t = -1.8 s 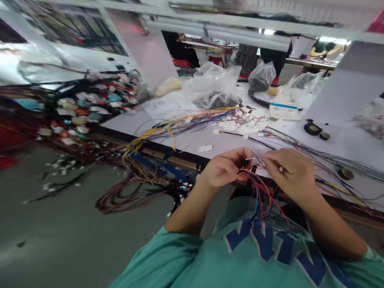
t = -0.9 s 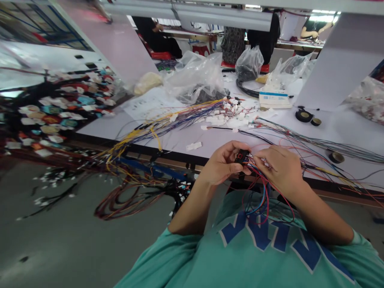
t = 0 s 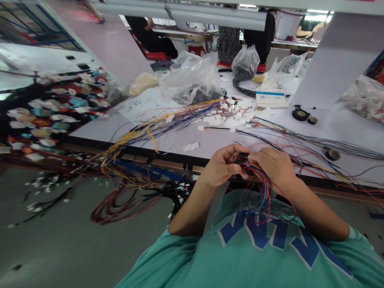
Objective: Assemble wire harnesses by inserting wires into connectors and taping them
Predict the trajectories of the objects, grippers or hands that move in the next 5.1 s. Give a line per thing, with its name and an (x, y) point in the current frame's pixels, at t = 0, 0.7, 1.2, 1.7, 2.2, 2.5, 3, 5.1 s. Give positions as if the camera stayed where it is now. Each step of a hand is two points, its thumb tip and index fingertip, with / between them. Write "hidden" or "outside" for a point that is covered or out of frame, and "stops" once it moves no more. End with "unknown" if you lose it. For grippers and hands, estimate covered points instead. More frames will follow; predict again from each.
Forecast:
multicolored wire harness with black connector: (258, 176) (198, 142) (201, 140) (200, 144) (202, 144) (202, 144) (202, 144) (255, 156)
left hand: (243, 171)/(248, 153) (165, 114)/(162, 109) (172, 112)/(167, 110) (184, 119)/(182, 116) (186, 119)/(184, 117) (187, 119)/(186, 117) (188, 119)/(186, 117) (261, 120)/(260, 134)
right hand: (249, 161)/(248, 162) (255, 148)/(252, 155) (251, 118)/(248, 120) (234, 103)/(232, 100) (238, 111)/(233, 108) (238, 112)/(234, 111) (247, 115)/(241, 114) (371, 143)/(372, 134)

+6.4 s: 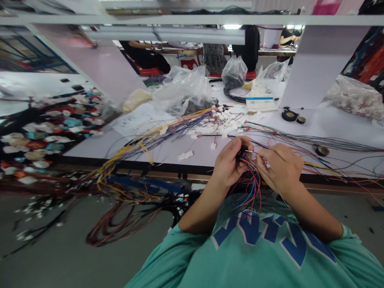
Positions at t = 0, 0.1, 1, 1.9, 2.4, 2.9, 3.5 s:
multicolored wire harness with black connector: (253, 176) (253, 176) (256, 181) (228, 136) (220, 81) (206, 133) (222, 161)
left hand: (245, 139)/(249, 141) (245, 140)/(249, 141) (248, 147)/(253, 142) (215, 80)/(220, 71) (152, 12)/outside unknown
right hand: (262, 151)/(258, 159) (261, 152)/(258, 162) (257, 152)/(251, 162) (259, 126)/(251, 119) (236, 112)/(240, 115) (254, 149)/(261, 151) (255, 155)/(260, 160)

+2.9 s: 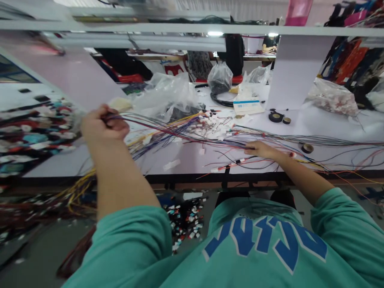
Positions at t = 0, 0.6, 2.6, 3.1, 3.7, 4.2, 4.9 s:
multicolored wire harness with black connector: (192, 139) (211, 166) (221, 147) (223, 150) (242, 148) (228, 149) (227, 148)
right hand: (243, 151)/(251, 153) (244, 157)/(250, 162) (292, 146)/(289, 149) (288, 157)/(285, 157) (293, 150)/(295, 154) (291, 152)/(292, 153) (291, 157)/(287, 156)

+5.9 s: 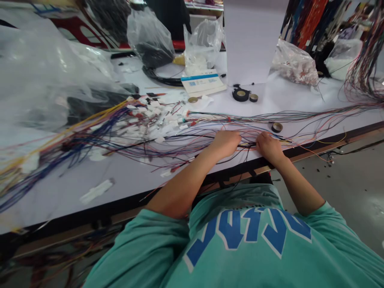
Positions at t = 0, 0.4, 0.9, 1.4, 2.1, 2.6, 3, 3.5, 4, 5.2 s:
yellow wire bunch: (288, 142) (288, 142) (288, 142) (288, 142) (288, 142) (263, 138) (258, 139) (244, 147) (241, 145) (236, 202)
left hand: (234, 143)/(235, 145) (227, 145)/(231, 143) (209, 137)/(215, 136) (232, 145)/(234, 147) (234, 147)/(239, 140) (242, 146)/(243, 145) (239, 149)/(238, 149) (234, 160)/(232, 161) (235, 150)/(237, 146) (207, 191)/(214, 188)
right hand: (258, 142)/(257, 142) (257, 143)/(255, 144) (257, 143)/(253, 143) (257, 142)/(254, 142) (254, 140)/(251, 142) (248, 142)/(240, 143) (246, 146)/(238, 138) (249, 142)/(246, 139) (249, 143)/(244, 139) (248, 141)/(245, 134)

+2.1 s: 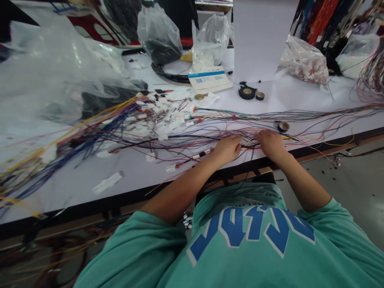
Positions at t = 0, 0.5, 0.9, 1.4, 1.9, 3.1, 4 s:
yellow wire bunch: (288, 138) (270, 137) (265, 137) (250, 143) (242, 139) (227, 178) (218, 174)
left hand: (238, 145)/(244, 139) (247, 145)/(248, 144) (243, 147)/(243, 148) (239, 158)/(237, 159) (240, 148)/(242, 145) (212, 189)/(219, 186) (31, 230)/(68, 222)
right hand: (259, 139)/(256, 141) (253, 141)/(245, 141) (251, 145)/(243, 137) (254, 141)/(251, 138) (254, 141)/(249, 138) (253, 139)/(251, 133) (254, 136)/(249, 133)

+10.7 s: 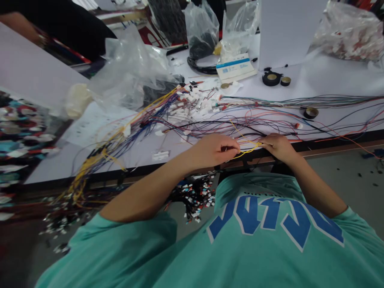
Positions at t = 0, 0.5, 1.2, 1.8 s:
yellow wire bunch: (248, 149) (251, 147) (244, 143) (250, 136)
left hand: (237, 151)/(237, 157) (244, 153)/(239, 160) (229, 143)/(227, 141) (226, 126)/(240, 112)

